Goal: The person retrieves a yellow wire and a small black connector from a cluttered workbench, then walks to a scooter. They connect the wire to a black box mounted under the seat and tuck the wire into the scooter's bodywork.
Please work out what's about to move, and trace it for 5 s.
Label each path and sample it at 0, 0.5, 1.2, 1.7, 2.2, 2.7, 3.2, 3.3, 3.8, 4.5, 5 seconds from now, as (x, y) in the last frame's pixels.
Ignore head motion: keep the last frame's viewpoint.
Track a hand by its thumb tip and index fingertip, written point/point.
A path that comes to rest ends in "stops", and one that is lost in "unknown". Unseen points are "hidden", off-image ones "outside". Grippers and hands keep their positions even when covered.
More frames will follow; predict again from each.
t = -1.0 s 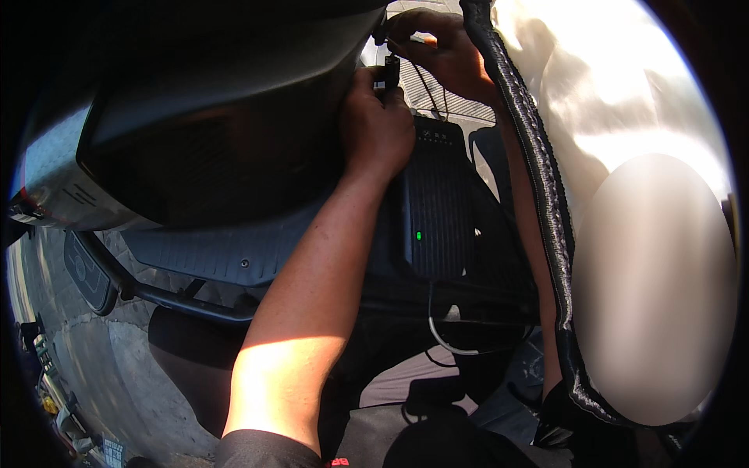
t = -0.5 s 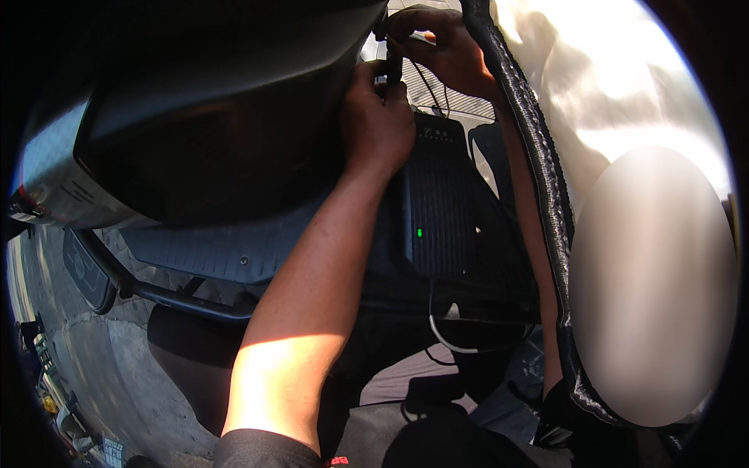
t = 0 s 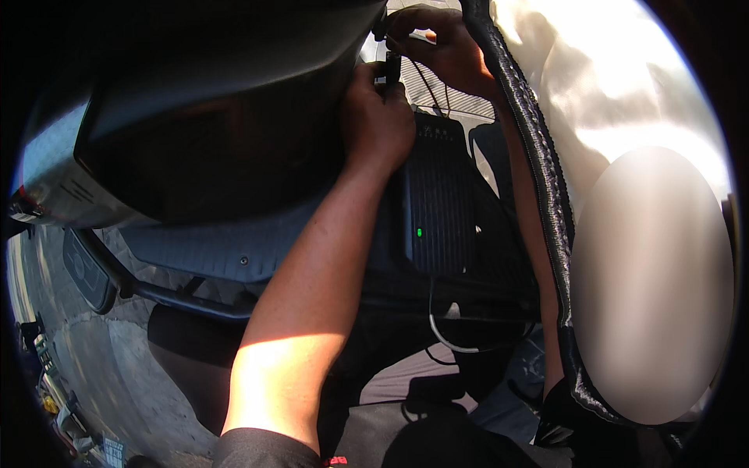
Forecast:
black charger plug: (390, 70) (381, 82) (382, 79) hidden hidden hidden (421, 74) stops
long yellow wire: (423, 77) (434, 71) (423, 65) (410, 60) (417, 68) (434, 82) stops
black charging port flap: (380, 27) (380, 27) (380, 27) (380, 27) (380, 27) (380, 27) (380, 27) (380, 27) (380, 27) (395, 8) outside
left hand: (398, 85)/(388, 72) (391, 92)/(380, 88) (410, 95)/(405, 86) (429, 105)/(415, 105) (435, 109)/(413, 111) (429, 102)/(418, 105) (417, 121)/(395, 97) (417, 120)/(390, 83) (445, 114)/(394, 48) (447, 100)/(403, 12) (465, 54)/outside
right hand: (397, 50)/(391, 44) (402, 52)/(397, 47) (404, 49)/(401, 46) (380, 57)/(378, 56) (387, 42)/(384, 48) (450, 67)/(443, 51) (661, 191)/(602, 163) (650, 120)/(617, 119) (520, 28)/(467, 45) (453, 13)/(430, 26) outside

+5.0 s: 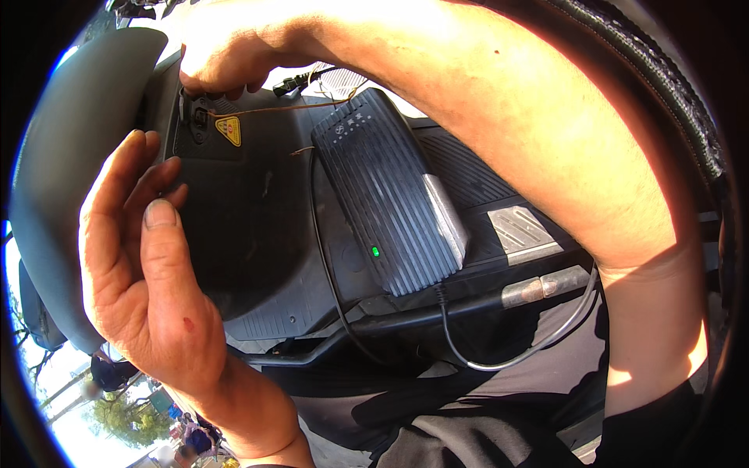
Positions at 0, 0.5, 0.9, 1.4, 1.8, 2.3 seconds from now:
small black connector with short wires: (301, 151) (301, 151) (290, 171) (276, 201) (258, 222) (267, 235)
black charging port flap: (187, 103) (194, 104) (191, 114) (200, 123) stops
left hand: (152, 196)/(131, 134) (287, 197)/(281, 162) (307, 176)/(310, 168) (284, 219)/(275, 201) (270, 225)/(265, 211) (270, 232)/(259, 230)
right hand: (186, 83)/(198, 88) (193, 99)/(203, 101) (207, 101)/(216, 103) (215, 106)/(225, 108) (251, 154)/(249, 143) (303, 224)/(282, 218)

